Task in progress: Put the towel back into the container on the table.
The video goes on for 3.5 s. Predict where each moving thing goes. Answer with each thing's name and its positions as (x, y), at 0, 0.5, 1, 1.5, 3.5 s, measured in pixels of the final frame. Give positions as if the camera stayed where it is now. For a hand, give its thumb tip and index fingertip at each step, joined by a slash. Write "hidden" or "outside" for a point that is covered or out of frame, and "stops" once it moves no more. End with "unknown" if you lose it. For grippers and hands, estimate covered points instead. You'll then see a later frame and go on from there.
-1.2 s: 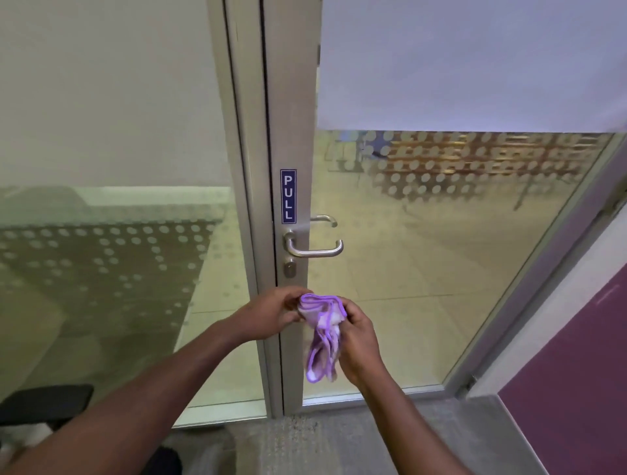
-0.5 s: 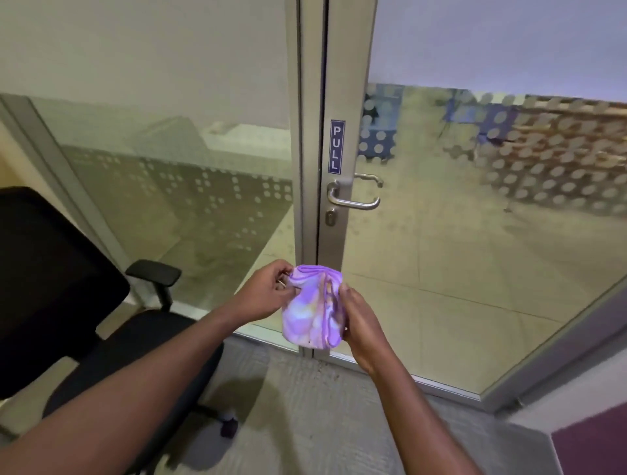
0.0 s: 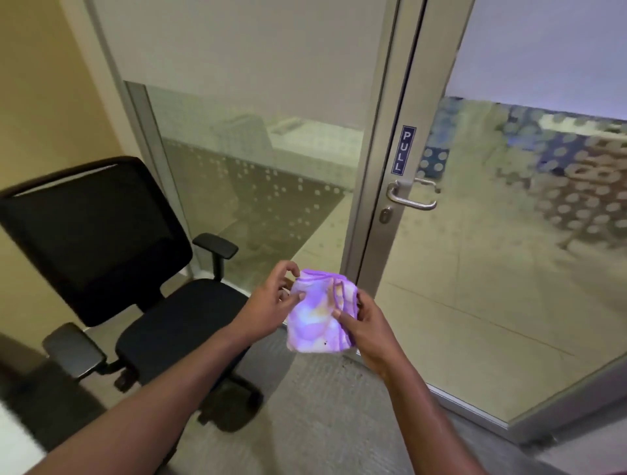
purple tie-dye towel: (320, 312) (178, 452) outside outside outside
left hand: (306, 293)/(300, 277) outside/(149, 406) outside outside outside
right hand: (333, 312)/(337, 293) (206, 435)/(228, 403) outside outside outside

